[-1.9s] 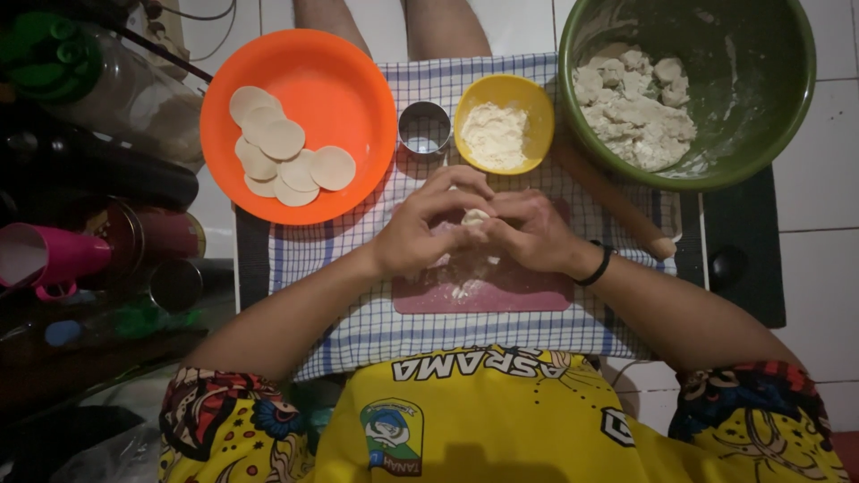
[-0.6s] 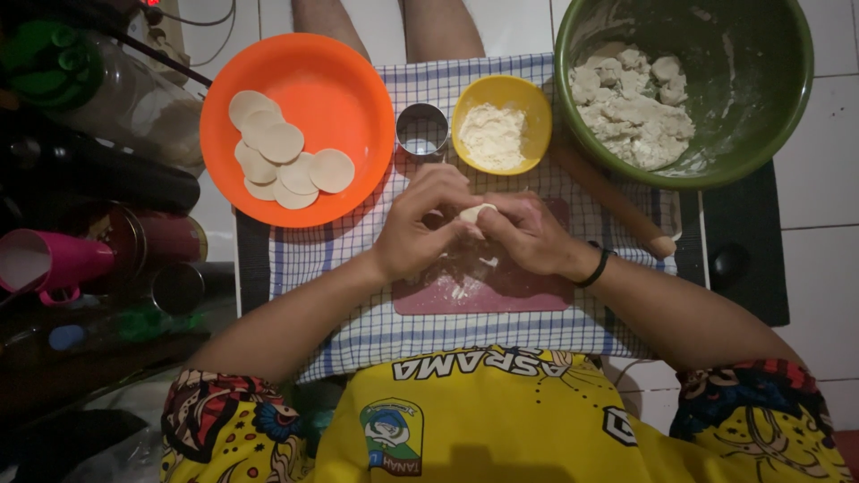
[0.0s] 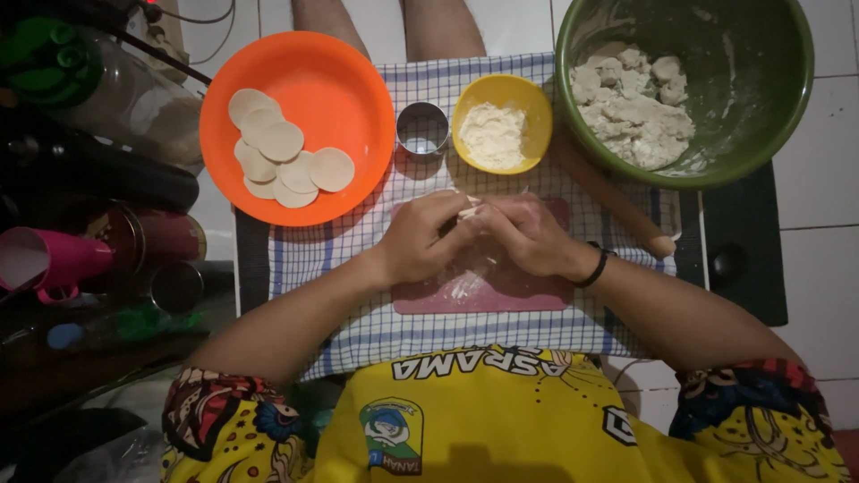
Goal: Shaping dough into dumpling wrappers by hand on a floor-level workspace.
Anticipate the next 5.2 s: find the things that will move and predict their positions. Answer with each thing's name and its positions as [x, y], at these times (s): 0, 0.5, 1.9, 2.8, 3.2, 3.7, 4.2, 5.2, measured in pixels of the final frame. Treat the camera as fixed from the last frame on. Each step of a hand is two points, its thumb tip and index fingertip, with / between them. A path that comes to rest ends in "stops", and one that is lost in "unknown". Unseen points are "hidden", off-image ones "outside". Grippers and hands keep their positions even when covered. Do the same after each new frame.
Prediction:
left hand: [484, 220]/[469, 226] [470, 211]/[460, 236] [479, 226]/[466, 249] [480, 218]/[461, 246] [467, 200]/[453, 234] [472, 210]/[447, 245] [475, 217]/[455, 241] [480, 223]/[453, 249]
right hand: [477, 211]/[488, 243] [464, 226]/[476, 242] [472, 221]/[499, 250] [479, 214]/[484, 248] [478, 211]/[491, 240] [469, 227]/[484, 246] [464, 236]/[479, 247] [465, 247]/[466, 250]

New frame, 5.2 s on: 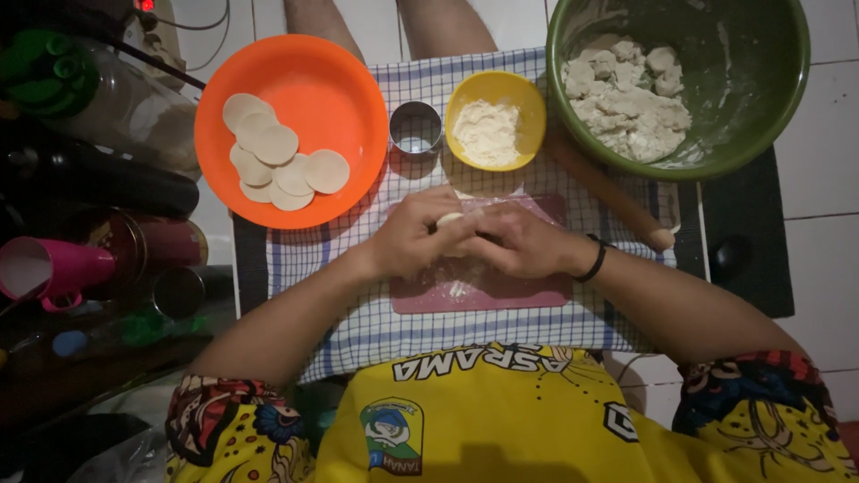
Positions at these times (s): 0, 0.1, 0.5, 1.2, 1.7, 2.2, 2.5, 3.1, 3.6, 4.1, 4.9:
small piece of white dough: [451, 221] [450, 221] [460, 218] [465, 212] [463, 212] [462, 214] [470, 205] [471, 203] [467, 208] stops
left hand: [475, 221]/[449, 247] [470, 219]/[444, 246] [456, 199]/[444, 238] [459, 193]/[442, 232] [472, 212]/[455, 241] [465, 211]/[451, 236] [457, 202]/[448, 233] [463, 213]/[443, 242] [473, 224]/[447, 245] [474, 226]/[452, 247] [466, 207]/[461, 236]
right hand: [461, 245]/[462, 248] [460, 247]/[467, 248] [454, 243]/[471, 249] [469, 215]/[485, 239] [461, 230]/[468, 235] [458, 242]/[469, 241] [460, 221]/[468, 232] [475, 208]/[477, 229] [468, 215]/[480, 234] [467, 212]/[468, 215] [462, 221]/[466, 212]

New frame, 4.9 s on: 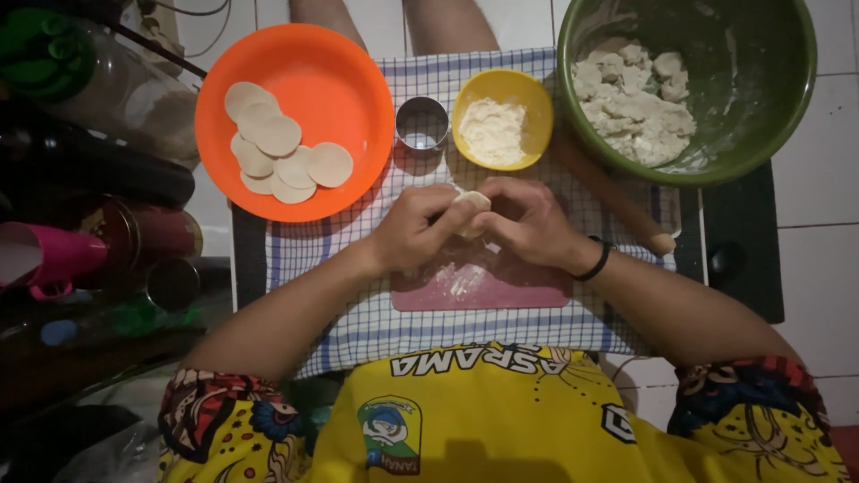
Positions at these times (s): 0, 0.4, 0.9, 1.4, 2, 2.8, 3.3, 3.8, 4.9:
left hand: [471, 203]/[465, 232] [474, 206]/[448, 236] [474, 203]/[452, 232] stops
right hand: [466, 217]/[470, 208] [469, 220]/[472, 190] [471, 217]/[473, 189] [469, 219]/[468, 194] stops

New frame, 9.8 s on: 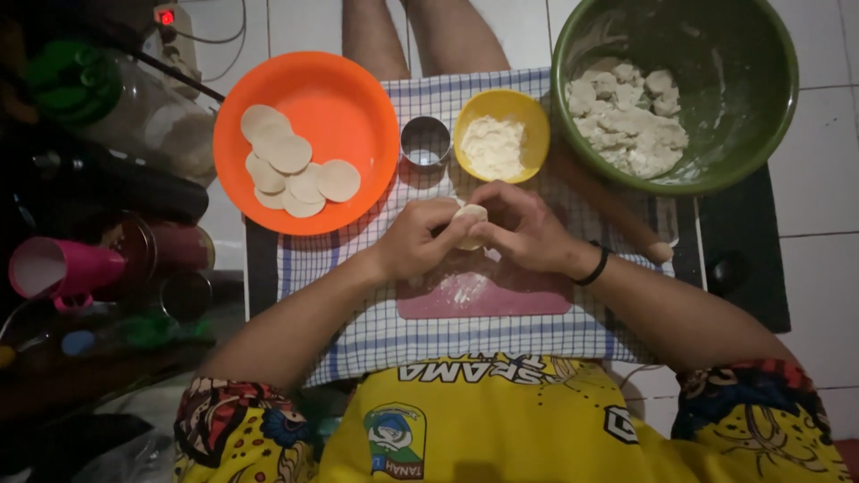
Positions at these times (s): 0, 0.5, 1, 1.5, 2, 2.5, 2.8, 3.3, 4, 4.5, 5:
left hand: [470, 218]/[461, 242] [473, 217]/[460, 244] [472, 211]/[452, 243] [469, 208]/[453, 238] [465, 207]/[454, 237] [465, 204]/[449, 239] [463, 206]/[449, 239] [462, 204]/[450, 241] stops

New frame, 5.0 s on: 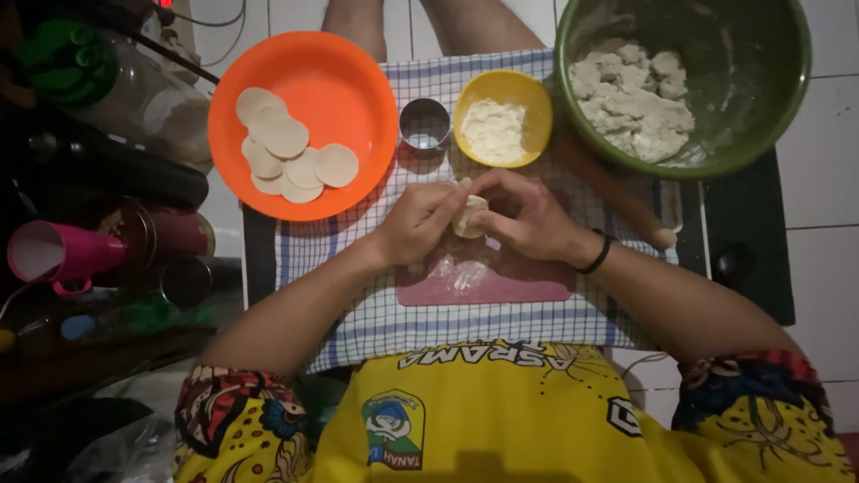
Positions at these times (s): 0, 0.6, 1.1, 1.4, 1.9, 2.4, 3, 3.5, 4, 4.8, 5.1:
small piece of white dough: [470, 215] [469, 210] [471, 212] [470, 211] [469, 210] [472, 205] [466, 203] [474, 207] [473, 185] stops
left hand: [465, 188]/[451, 228] [464, 182]/[447, 222] [465, 182]/[452, 224] [465, 184]/[449, 223] [464, 188]/[452, 225] [474, 185]/[457, 219] [474, 185]/[463, 211] [467, 189]/[455, 218] [472, 185]/[453, 218] [475, 187]/[472, 197] [471, 183]/[468, 199]
right hand: [465, 223]/[464, 196] [467, 213]/[465, 189] [468, 217]/[465, 191] [467, 216]/[466, 190] [468, 215]/[467, 191] [464, 205]/[463, 180] [464, 220]/[481, 222] [461, 224]/[482, 236] [472, 205]/[477, 221] stops

